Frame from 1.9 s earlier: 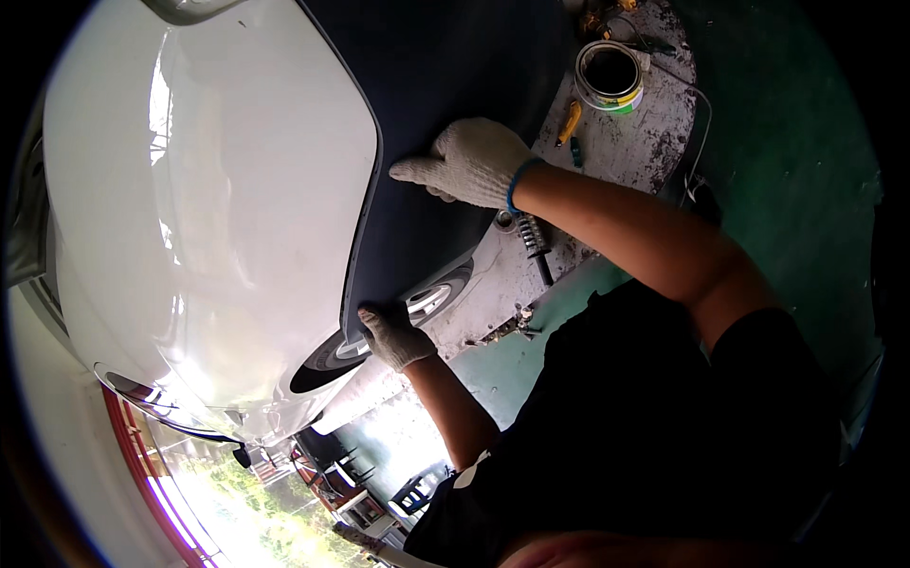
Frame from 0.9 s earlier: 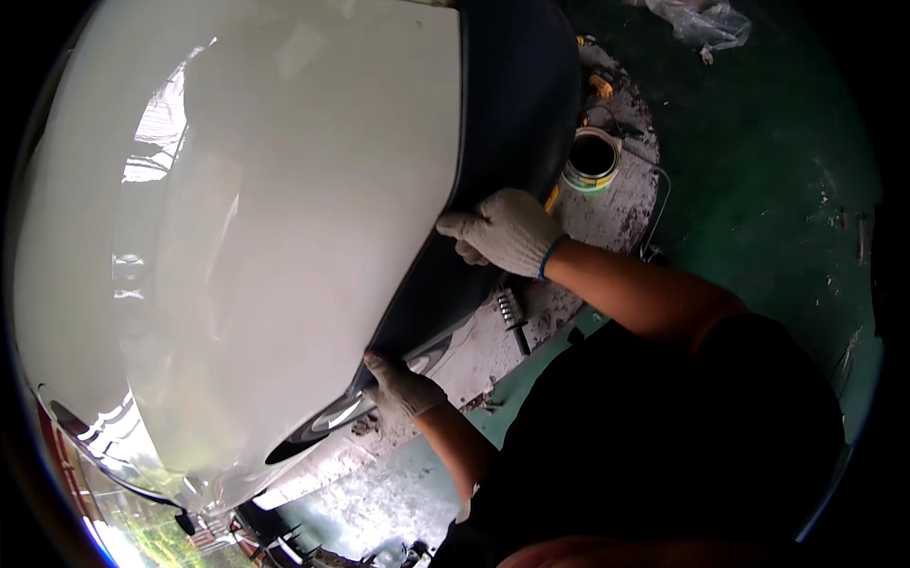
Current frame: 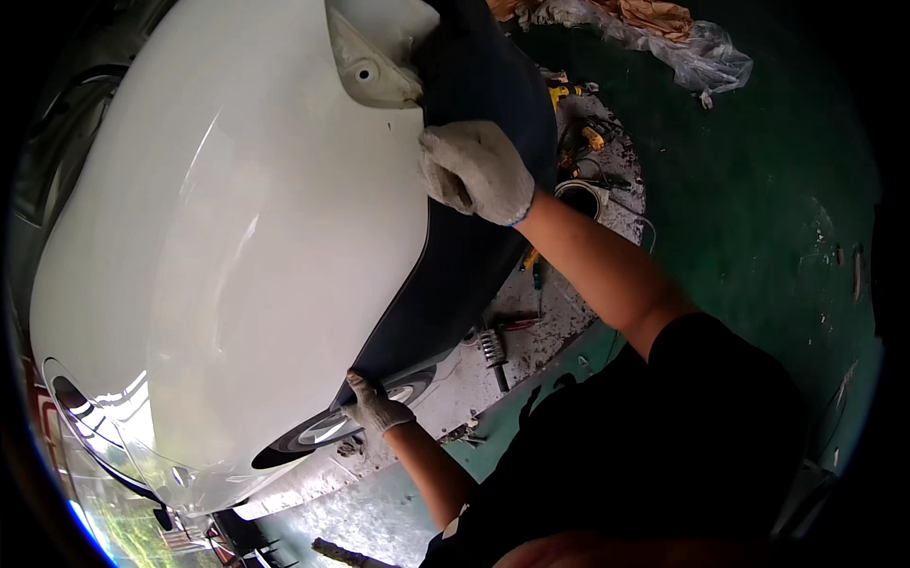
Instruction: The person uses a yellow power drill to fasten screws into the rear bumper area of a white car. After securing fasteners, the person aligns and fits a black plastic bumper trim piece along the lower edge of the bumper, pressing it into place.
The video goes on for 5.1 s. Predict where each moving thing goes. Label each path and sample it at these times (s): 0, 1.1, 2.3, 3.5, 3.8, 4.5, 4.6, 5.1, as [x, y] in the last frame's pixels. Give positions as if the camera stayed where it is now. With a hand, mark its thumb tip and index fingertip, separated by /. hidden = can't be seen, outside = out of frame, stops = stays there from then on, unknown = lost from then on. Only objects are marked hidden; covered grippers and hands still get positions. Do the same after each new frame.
black plastic bumper cover: [476, 234] [461, 257] [401, 354] [406, 337] [403, 344] stops
left hand: [346, 381]/[345, 387] [357, 360]/[340, 377] [443, 357]/[435, 346] [465, 334]/[445, 326] [472, 336]/[457, 323] [471, 342]/[460, 323] stops
right hand: [423, 135]/[442, 187] [407, 415]/[421, 397] [414, 388]/[400, 392] [412, 391]/[413, 372] [403, 412]/[402, 389] [404, 417]/[400, 396] [407, 413]/[403, 393] [422, 412]/[417, 397]

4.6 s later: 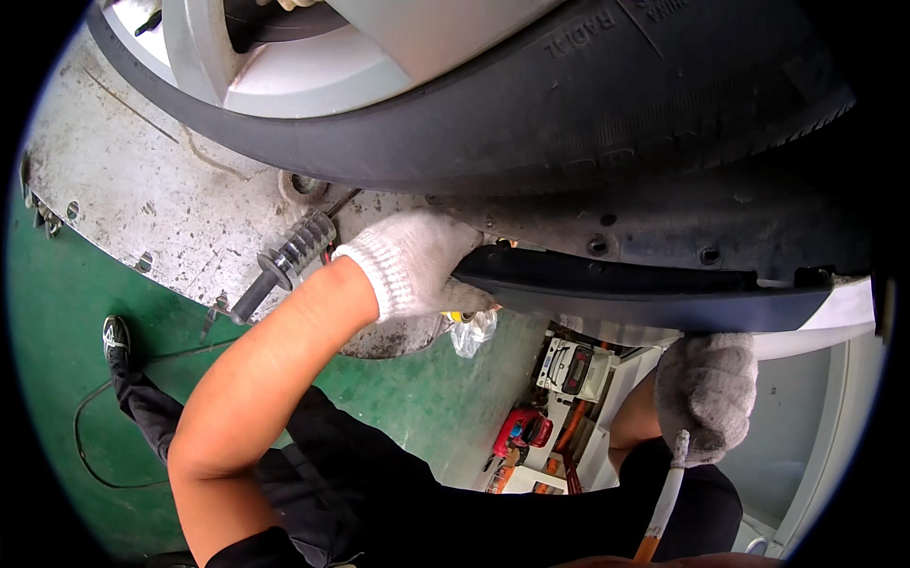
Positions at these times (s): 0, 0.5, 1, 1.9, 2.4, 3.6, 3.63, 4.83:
black plastic bumper cover: [640, 298] [637, 304] [699, 309] [668, 300] [684, 298] [684, 287] [690, 289] [638, 265]
left hand: [477, 303]/[473, 250] [477, 301]/[473, 255] [488, 296]/[478, 246] [478, 277]/[483, 242] [486, 290]/[493, 211] [488, 280]/[490, 222] [489, 279]/[491, 224] [472, 268]/[436, 220]
right hand: [695, 444]/[693, 410] [663, 445]/[665, 418] [534, 307]/[530, 262] [497, 301]/[500, 228] [533, 290]/[534, 240] [517, 270]/[519, 253] [515, 273]/[518, 253] [557, 459]/[603, 428]

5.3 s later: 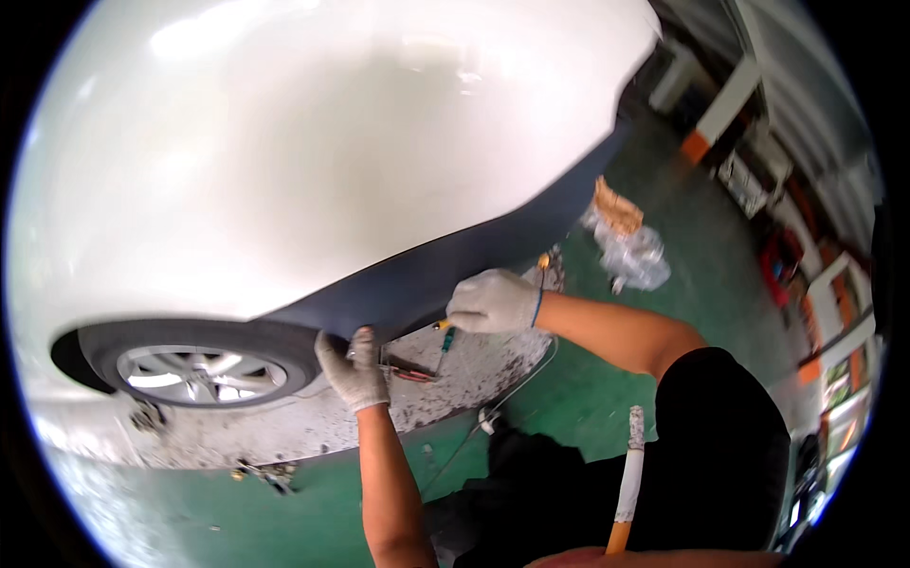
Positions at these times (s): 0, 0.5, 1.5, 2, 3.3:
black plastic bumper cover: [476, 253] [478, 225] [526, 206] [524, 210] [540, 176]
left hand: [363, 328]/[329, 321] [369, 282]/[285, 320] [380, 268]/[285, 322] [366, 270]/[276, 320] [548, 156]/[493, 154]
right hand: [452, 322]/[459, 314] [616, 370]/[608, 354] [440, 320]/[449, 305] [444, 323]/[452, 310] [591, 253]/[585, 257]

